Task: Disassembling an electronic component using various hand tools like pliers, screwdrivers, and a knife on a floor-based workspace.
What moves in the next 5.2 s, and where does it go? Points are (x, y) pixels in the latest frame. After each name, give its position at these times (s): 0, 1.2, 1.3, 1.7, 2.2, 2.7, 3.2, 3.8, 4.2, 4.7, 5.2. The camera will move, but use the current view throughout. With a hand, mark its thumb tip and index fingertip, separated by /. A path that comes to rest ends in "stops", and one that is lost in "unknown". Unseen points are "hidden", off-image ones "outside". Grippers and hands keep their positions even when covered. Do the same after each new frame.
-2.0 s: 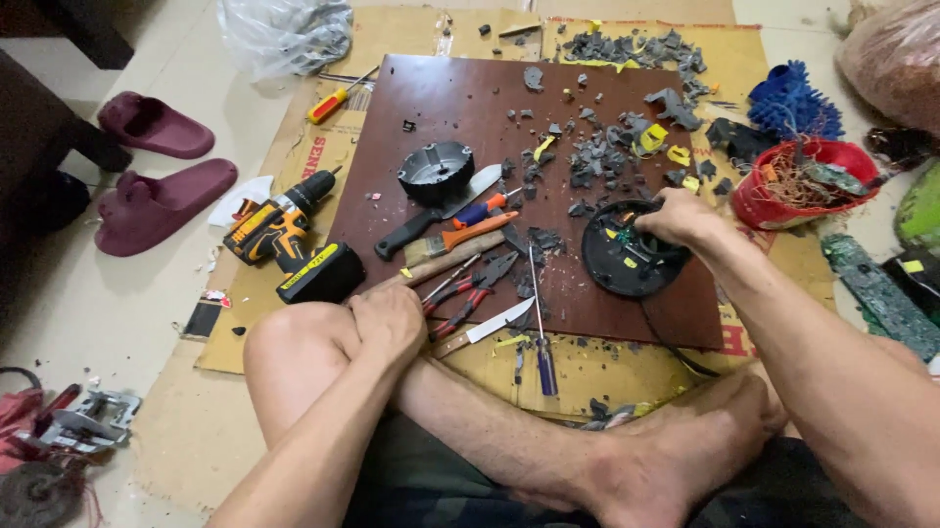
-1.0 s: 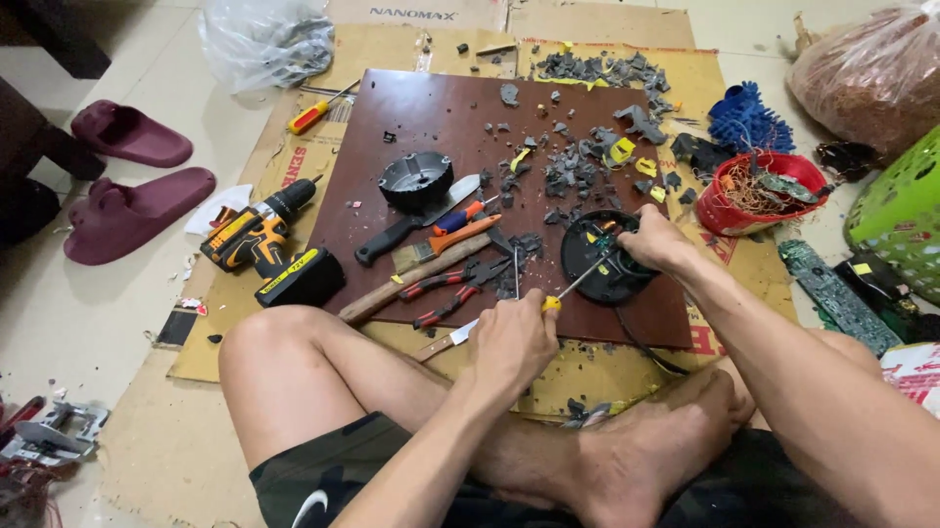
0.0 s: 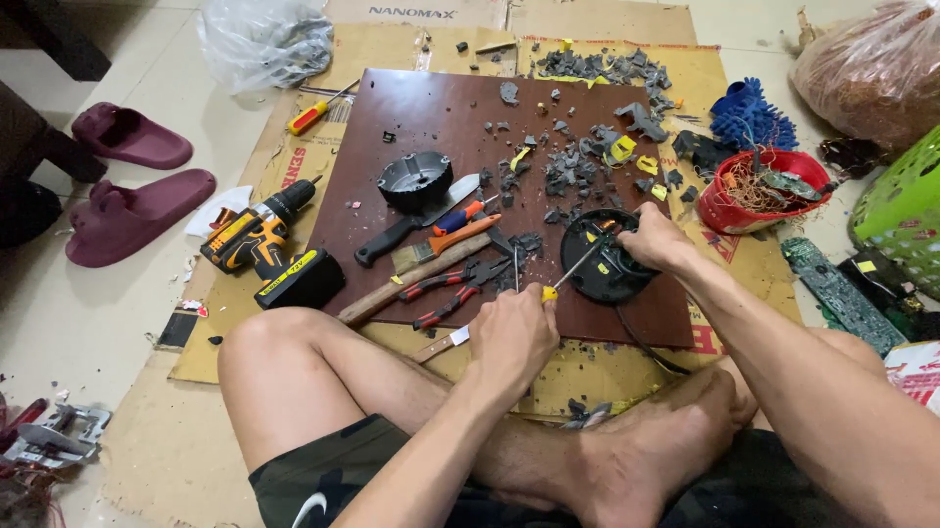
large yellow and red screwdriver: (549, 293) (539, 297) (542, 301) (546, 309) stops
left hand: (550, 311)/(543, 312) (540, 327)/(517, 304) (549, 325)/(526, 335) (560, 338)/(524, 329) (562, 344)/(517, 327) (570, 328)/(539, 339) (559, 355)/(534, 335) (536, 318)/(523, 339) (549, 333)/(520, 342) (555, 336)/(526, 346) (552, 327)/(528, 349)
right hand: (619, 241)/(635, 221) (610, 250)/(618, 224) stops

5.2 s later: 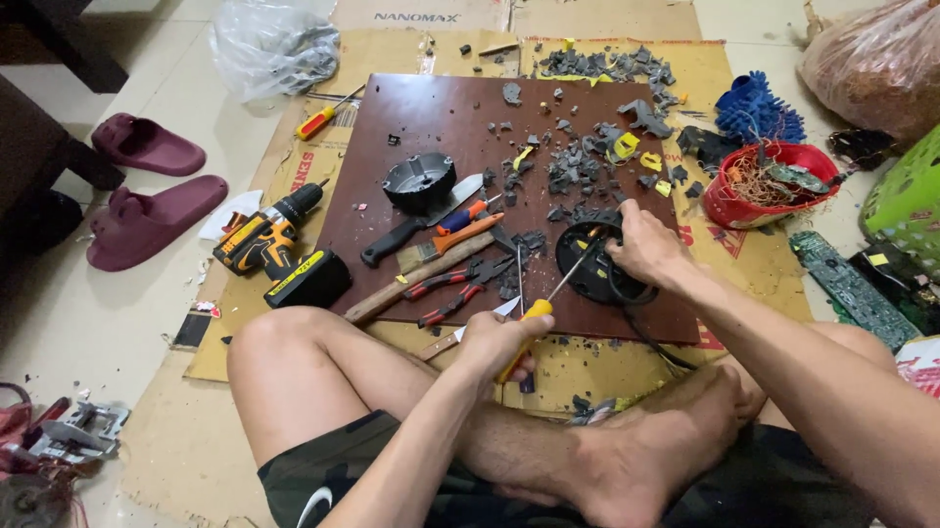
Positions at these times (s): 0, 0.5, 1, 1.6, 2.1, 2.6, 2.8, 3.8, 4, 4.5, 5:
left hand: (552, 321)/(529, 343) (552, 335)/(521, 331) (541, 306)/(527, 335) (541, 302)/(535, 333) (580, 336)/(535, 334) (569, 336)/(540, 339) (552, 311)/(546, 338) (584, 310)/(554, 330) (554, 316)/(546, 342) (576, 317)/(555, 325) (552, 315)/(533, 323)

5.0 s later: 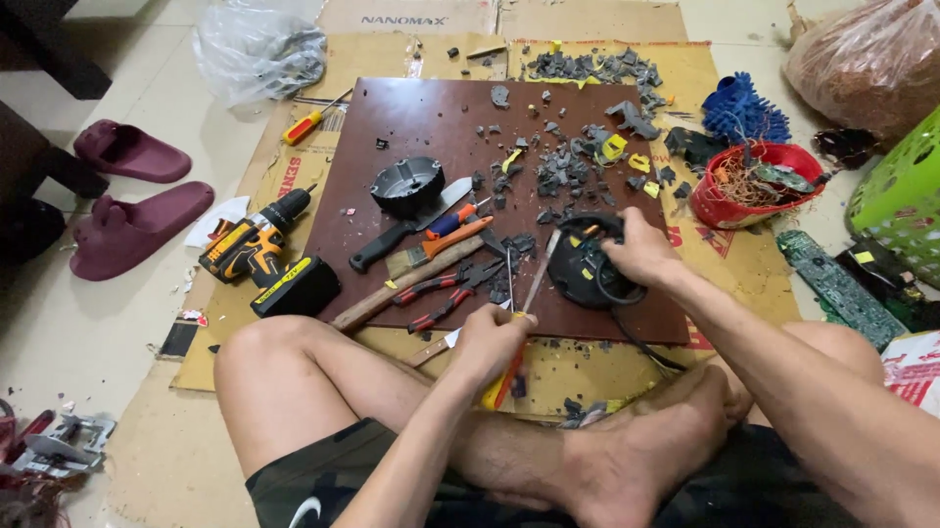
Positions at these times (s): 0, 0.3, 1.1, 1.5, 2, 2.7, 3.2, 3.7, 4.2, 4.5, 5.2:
round black motor housing with power cord: (593, 263) (599, 254) (606, 239) (619, 248) (637, 258) (650, 248) (650, 248) (634, 265) (625, 256) (642, 243) (625, 280)
large yellow and red screwdriver: (523, 317) (473, 281) (478, 272) (480, 264) (482, 274) (482, 271) (482, 271) (478, 276) (432, 254) stops
blue-handled screwdriver: (511, 289) (511, 289) (511, 289) (511, 289) (511, 289) (511, 289) (511, 289) (511, 289) (511, 289) (520, 324) (526, 311)
left hand: (540, 321)/(522, 328) (482, 290)/(465, 291) (523, 289)/(515, 287) (514, 279)/(529, 262) (518, 257)/(519, 246) (605, 310)/(608, 283) (522, 339)/(511, 321) (533, 355)/(518, 335) (485, 340)/(468, 320) (531, 349)/(504, 341) (519, 330)/(520, 325)
right hand: (602, 250)/(615, 225) (619, 243)/(636, 225) (621, 235)/(643, 213) (642, 226)/(642, 248) (653, 254)/(678, 232) (622, 259)/(614, 272) (698, 200)/(699, 232) (639, 274)/(665, 240) (642, 238)/(643, 249) (663, 253)/(614, 295) (653, 268)/(660, 251)

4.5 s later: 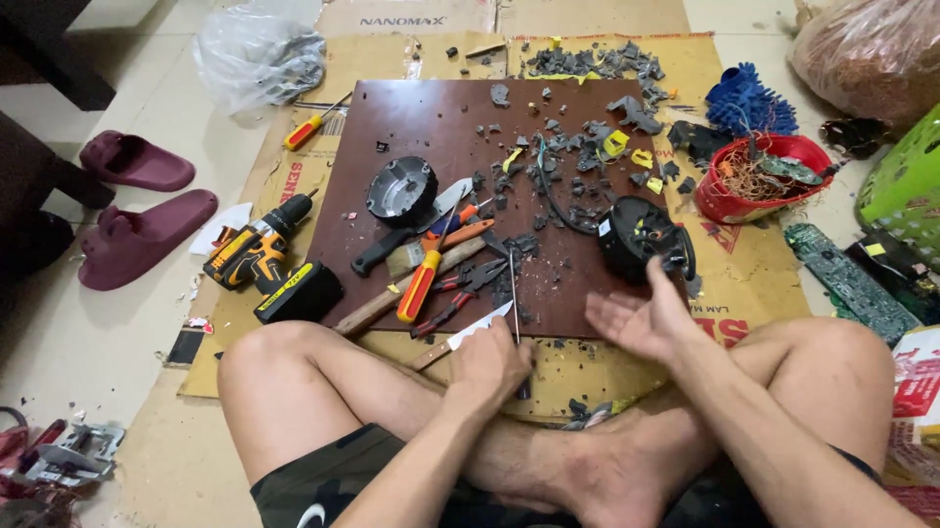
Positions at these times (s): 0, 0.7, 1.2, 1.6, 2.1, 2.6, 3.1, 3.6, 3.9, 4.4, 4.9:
round black motor housing with power cord: (642, 242) (627, 279) (627, 286) (623, 292) (616, 290) (615, 283) (597, 266) (612, 289) (605, 298) (616, 290) (614, 289)
blue-handled screwdriver: (517, 330) (508, 328) (533, 319) (529, 314) (514, 278) (551, 249) (540, 266) (531, 281) (526, 290) (576, 294) (577, 305)
left hand: (532, 352)/(505, 344) (517, 336)/(519, 329) (545, 337)/(550, 318) (529, 330)/(536, 316) (509, 302)/(521, 298) (544, 281)/(544, 287) (632, 301)/(627, 303) (553, 305)/(550, 309) (525, 307)/(534, 299) (562, 322)/(568, 317) (572, 329)/(569, 324)
right hand: (664, 252)/(615, 295) (655, 266)/(662, 249) (653, 268)/(639, 254) (636, 265)/(623, 259) (608, 249)/(592, 240) (602, 236)/(596, 235) (589, 234)/(592, 243) (610, 239)/(610, 249) (598, 248)/(593, 250) (627, 264)/(629, 242) (621, 276)/(614, 248)

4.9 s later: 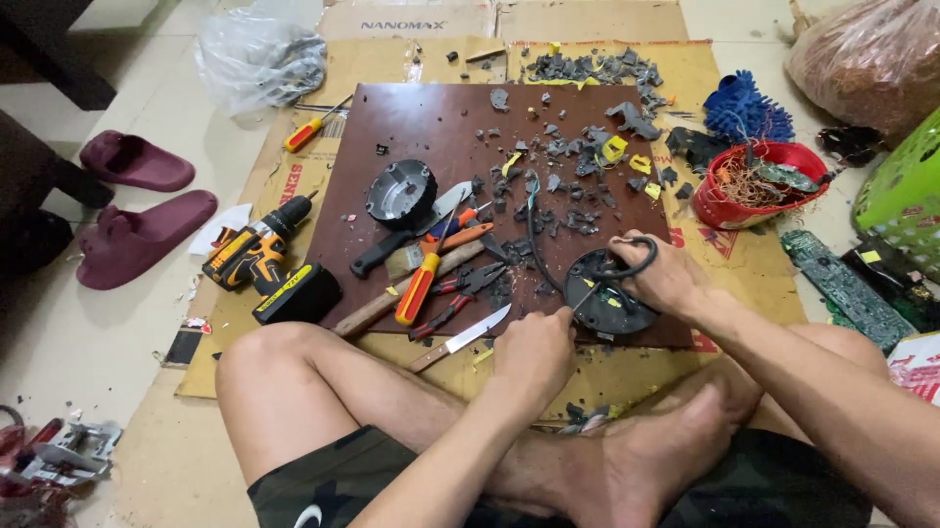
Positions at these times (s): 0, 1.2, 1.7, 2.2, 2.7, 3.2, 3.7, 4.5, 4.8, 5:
round black motor housing with power cord: (611, 293) (707, 250) stops
blue-handled screwdriver: (574, 309) (651, 256) (624, 274) stops
small copper coil component: hidden hidden (531, 316) (525, 324) (523, 314) (527, 329) (528, 340) (523, 351) stops
left hand: (569, 333)/(567, 328) (621, 289)/(611, 274) (546, 332)/(535, 307) (535, 341)/(525, 312) (519, 305)/(526, 321) (526, 322)/(531, 341) (529, 334)/(526, 362) (515, 342)/(520, 368) (514, 349)/(513, 367) (511, 347)/(512, 364)
right hand: (619, 281)/(611, 253) (636, 284)/(653, 299) (535, 310)/(539, 320) (537, 311)/(534, 317) (520, 328)/(518, 305) (529, 330)/(515, 301) (537, 342)/(526, 334) (528, 351)/(517, 341) (525, 364)/(519, 355) (521, 360)/(518, 353)

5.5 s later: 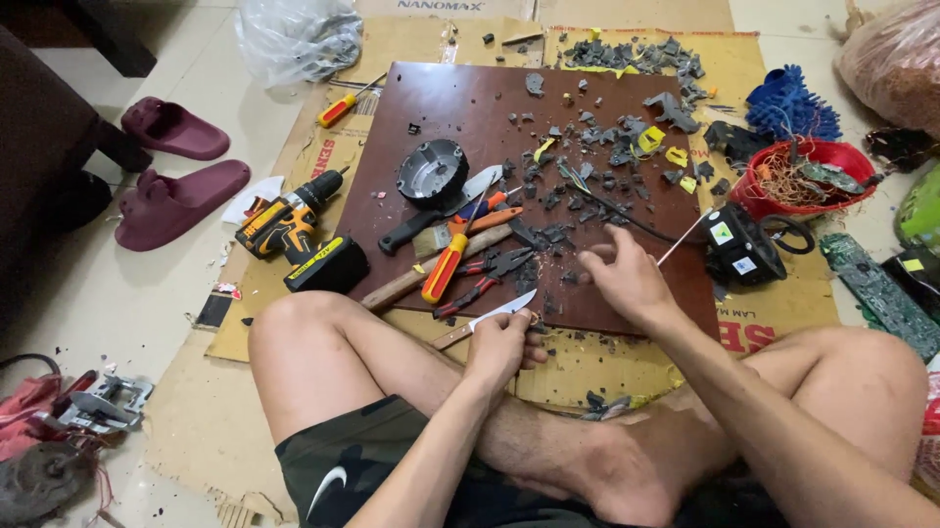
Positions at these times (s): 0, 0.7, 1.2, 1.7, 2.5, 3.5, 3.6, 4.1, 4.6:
wooden-handled knife: (477, 323) (477, 323) (477, 323) (477, 323) (508, 301) (548, 338) (543, 340) (543, 332) (567, 367)
small copper coil component: (530, 317) (534, 311) (535, 312) (581, 294) (579, 290) (584, 298) stops
left hand: (527, 310)/(534, 326) (534, 312)/(532, 310) (534, 312)/(534, 311) (519, 323)/(517, 319) (489, 314)/(488, 305) (570, 315)/(550, 323) (569, 315)/(549, 326) (577, 306)/(550, 319) (578, 313)/(576, 321)
right hand: (575, 261)/(598, 233) (538, 314)/(542, 314) (539, 311)/(537, 315) (583, 298)/(587, 294) (580, 299)/(581, 283) (590, 305)/(591, 290) (589, 305)/(590, 291) (590, 297)/(586, 293) (591, 292)/(589, 291)

